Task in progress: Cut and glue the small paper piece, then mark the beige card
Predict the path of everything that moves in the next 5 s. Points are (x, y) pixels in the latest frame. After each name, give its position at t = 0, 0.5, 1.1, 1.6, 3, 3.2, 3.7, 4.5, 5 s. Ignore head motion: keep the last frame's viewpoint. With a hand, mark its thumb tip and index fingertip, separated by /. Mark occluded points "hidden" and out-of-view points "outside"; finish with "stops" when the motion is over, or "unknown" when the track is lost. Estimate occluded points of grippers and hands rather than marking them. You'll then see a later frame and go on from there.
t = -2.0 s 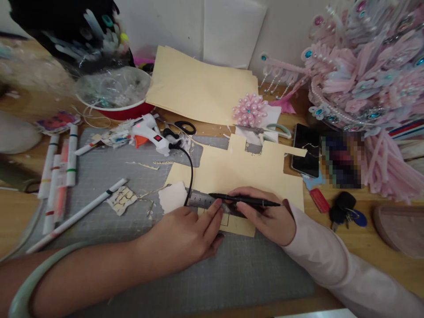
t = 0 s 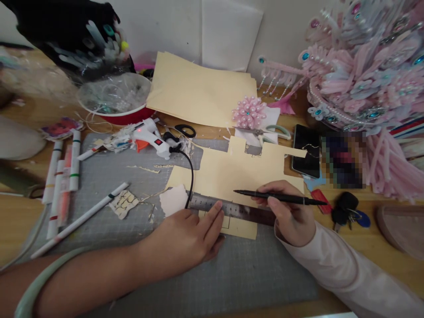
black double-ended marker pen: (280, 197) (284, 193) (259, 210) (261, 211) (274, 209) (272, 204) (247, 209) (244, 208) (246, 205)
left hand: (216, 235)/(221, 215) (216, 235)/(221, 217) (207, 232)/(223, 220) (207, 232)/(221, 222) (211, 235)/(220, 222) stops
right hand: (266, 198)/(258, 193) (269, 193)/(262, 185) (253, 219)/(246, 212) (253, 222)/(248, 213) (258, 204)/(246, 196) (257, 206)/(245, 194) (239, 211)/(229, 206) (235, 210)/(224, 206) (236, 207)/(226, 204)

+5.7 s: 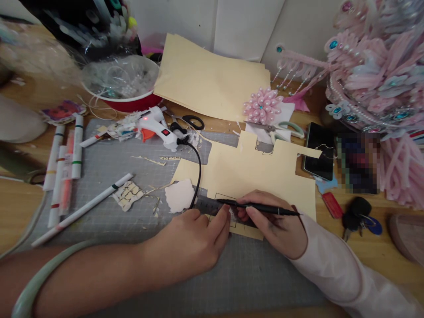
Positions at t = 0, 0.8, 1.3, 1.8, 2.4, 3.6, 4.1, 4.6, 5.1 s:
black double-ended marker pen: (258, 208) (268, 208) (273, 207) (272, 208) (277, 209) (274, 195) (273, 201) (272, 206) (279, 215)
steel ruler: (240, 214) (240, 215) (241, 216) (240, 216) (241, 216) (241, 220) stops
right hand: (248, 208)/(238, 206) (254, 209)/(244, 207) (258, 207)/(250, 205) (257, 209)/(249, 207) (260, 210)/(253, 208) (269, 194)/(258, 192) (269, 200)/(259, 196) (267, 204)/(256, 199) (268, 208)/(257, 193)

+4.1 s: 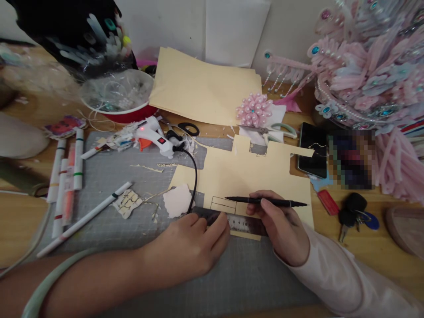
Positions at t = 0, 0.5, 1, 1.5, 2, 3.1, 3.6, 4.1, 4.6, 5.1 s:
black double-ended marker pen: (266, 201) (265, 206) (272, 215) (268, 215) (271, 216) (261, 205) (271, 199) (273, 195) (268, 194) (266, 197)
left hand: (213, 237)/(225, 229) (213, 237)/(223, 231) (212, 238)/(223, 231) (214, 239)/(224, 230) (216, 239)/(223, 233) (212, 238)/(224, 226) (213, 243)/(228, 227) (215, 246)/(235, 230) stops
right hand: (262, 200)/(254, 197) (261, 204)/(251, 200) (261, 208)/(251, 194) (257, 212)/(248, 197) (261, 210)/(249, 195) (255, 204)/(241, 193) (258, 200)/(246, 187) (261, 194)/(250, 182) (258, 194)/(247, 185) (255, 198)/(246, 196)

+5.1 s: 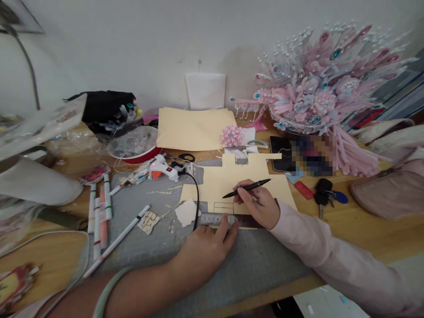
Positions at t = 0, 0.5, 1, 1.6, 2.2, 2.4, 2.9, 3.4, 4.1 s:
black double-ended marker pen: (246, 188) (245, 190) (243, 194) (236, 199) (235, 200) (235, 200) (236, 200) (236, 202) (243, 201)
right hand: (239, 190)/(234, 192) (238, 191)/(233, 193) (234, 196)/(234, 197) (229, 204)/(230, 201) (228, 204)/(228, 202) (228, 205)/(228, 202) (228, 204)/(228, 203) (229, 205)/(229, 203) (236, 206)/(236, 205)

